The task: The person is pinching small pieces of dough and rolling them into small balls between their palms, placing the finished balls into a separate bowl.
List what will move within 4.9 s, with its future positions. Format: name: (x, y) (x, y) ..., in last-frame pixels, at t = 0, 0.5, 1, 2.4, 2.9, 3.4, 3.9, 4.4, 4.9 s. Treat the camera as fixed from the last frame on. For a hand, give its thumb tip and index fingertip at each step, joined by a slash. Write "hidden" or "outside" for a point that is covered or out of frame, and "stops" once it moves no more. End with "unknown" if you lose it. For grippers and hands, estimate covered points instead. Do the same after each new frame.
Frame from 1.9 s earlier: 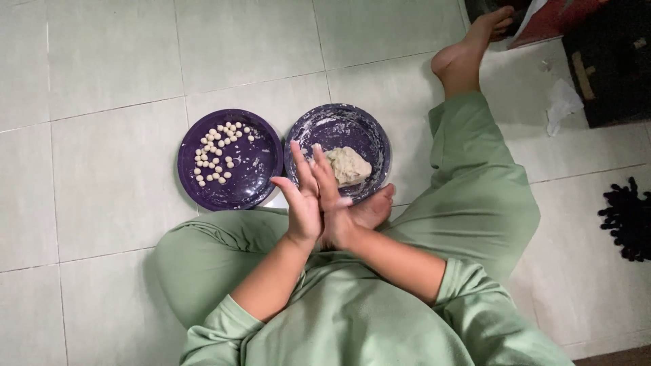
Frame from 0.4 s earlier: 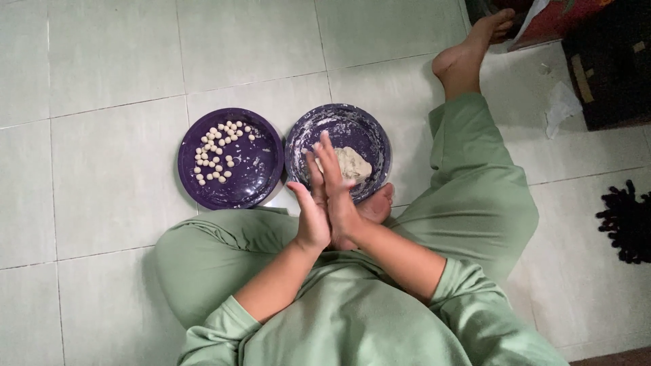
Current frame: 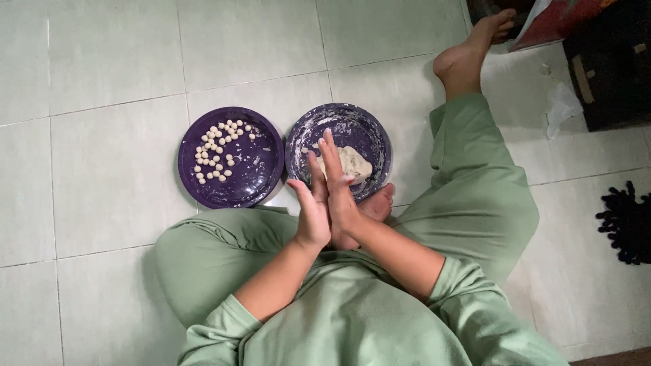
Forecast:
purple bowl of dough balls: (231, 158) (231, 158) (231, 158) (231, 158) (233, 160) (248, 158) (249, 155) (255, 160) (258, 157)
flour-smeared purple bowl: (338, 154) (338, 154) (338, 154) (338, 154) (343, 156) (359, 153) stops
large lump of dough: (350, 165) (350, 165) (350, 165) (350, 165) (346, 168) (363, 167) (369, 161) stops
left hand: (280, 178)/(309, 149) (291, 178)/(322, 154) (277, 177)/(309, 151) (208, 155)/(202, 152) (285, 184)/(286, 165) (296, 191)/(302, 169) (300, 190)/(301, 170) (304, 185)/(303, 171) (340, 198)/(340, 190)
right hand: (348, 183)/(318, 141) (352, 196)/(315, 150) (342, 213)/(301, 169) (342, 200)/(339, 188) (364, 205)/(366, 199) (386, 184)/(390, 182) (344, 177)/(342, 174) (355, 177)/(348, 173) (360, 171)/(352, 168)

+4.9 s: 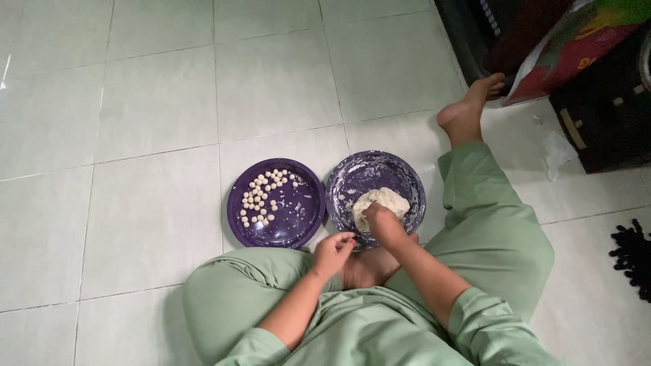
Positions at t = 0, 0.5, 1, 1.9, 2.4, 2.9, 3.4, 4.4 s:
left hand: (353, 244)/(353, 236) (346, 236)/(347, 231) (341, 224)/(346, 228) (337, 230)/(339, 234) (314, 218)/(340, 220) (319, 221)/(345, 212) (326, 211)/(344, 205) (315, 217)/(347, 204)
right hand: (371, 218)/(364, 215) (371, 219)/(368, 216) (351, 233)/(348, 230) (347, 238)/(347, 233) (334, 245)/(327, 237) (353, 248)/(326, 214) (359, 237)/(334, 197) (361, 219)/(337, 182)

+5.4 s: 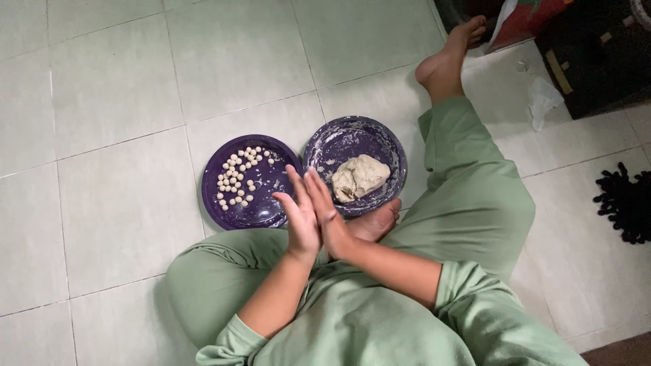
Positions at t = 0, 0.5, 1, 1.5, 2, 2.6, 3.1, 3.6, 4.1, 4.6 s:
small dough ball: hidden hidden hidden hidden (329, 211) (293, 203) (273, 198) hidden hidden hidden
left hand: (277, 195)/(293, 166) (289, 202)/(310, 179) (292, 199)/(307, 175) (285, 198)/(311, 172) (287, 191)/(313, 166) (297, 195)/(322, 176) (265, 189)/(273, 187) (220, 181)/(223, 180) (231, 181)/(234, 179) (232, 180)/(236, 179)
right hand: (349, 198)/(319, 155) (343, 202)/(316, 159) (353, 198)/(322, 152) (353, 199)/(320, 151) (361, 186)/(321, 144) (322, 208)/(294, 170) (365, 184)/(358, 183) (368, 171)/(362, 163) (357, 174)/(351, 160) (354, 172)/(353, 164)

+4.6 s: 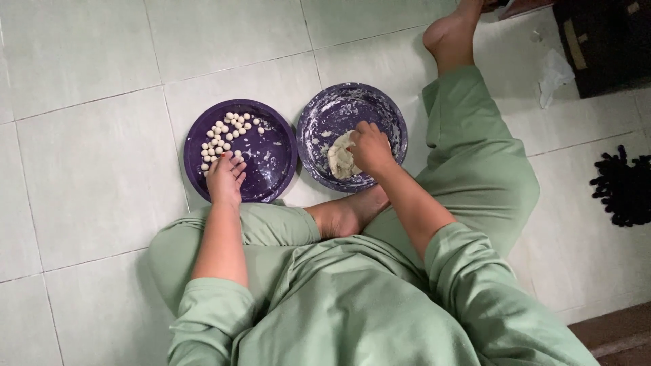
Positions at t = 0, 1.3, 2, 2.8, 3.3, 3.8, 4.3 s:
left hand: (223, 153)/(228, 152) (270, 157)/(305, 147) (303, 243)/(284, 176) (294, 187)/(307, 148) (290, 193)/(320, 175) (291, 176)/(338, 160) (278, 182)/(300, 156)
right hand: (353, 149)/(353, 140) (319, 201)/(308, 199) (320, 222)/(281, 177) (318, 234)/(279, 159) (328, 224)/(289, 155) (328, 235)/(286, 163) (334, 226)/(299, 166)

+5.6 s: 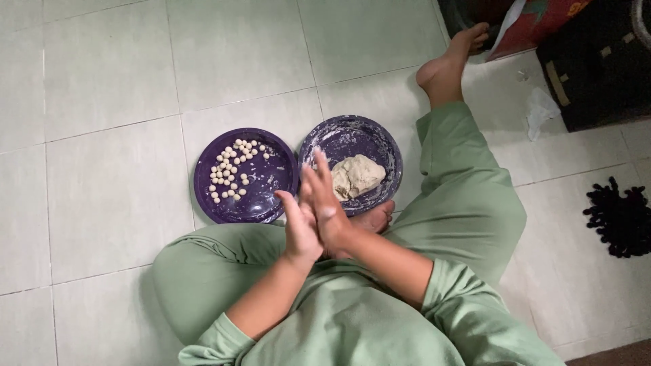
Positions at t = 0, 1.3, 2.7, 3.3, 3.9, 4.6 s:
left hand: (269, 192)/(307, 166) (279, 189)/(310, 170) (274, 181)/(310, 159) (274, 177)/(322, 169) (268, 188)/(268, 179) (225, 169)/(224, 162)
right hand: (336, 215)/(305, 163) (331, 224)/(290, 183) (340, 194)/(297, 162) (332, 193)/(291, 163) (350, 199)/(346, 191) (350, 189)/(348, 186)

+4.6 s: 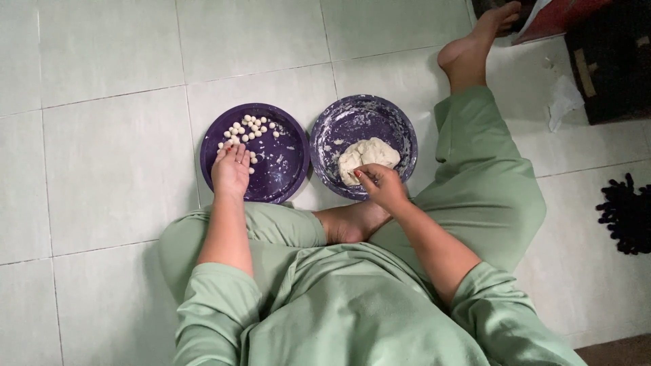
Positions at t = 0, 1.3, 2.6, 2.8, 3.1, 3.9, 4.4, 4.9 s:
left hand: (229, 148)/(228, 141) (225, 153)/(224, 148) (298, 152)/(328, 150) (291, 155)/(336, 149) (289, 155)/(331, 145) (319, 167)/(349, 148) (322, 160)/(353, 156) (318, 164)/(349, 151)
right hand: (360, 176)/(358, 173) (343, 179)/(341, 166) (334, 187)/(333, 178) (328, 199)/(322, 199) (344, 172)/(328, 161) (365, 181)/(319, 136) (374, 190)/(327, 137) (372, 196)/(331, 139)

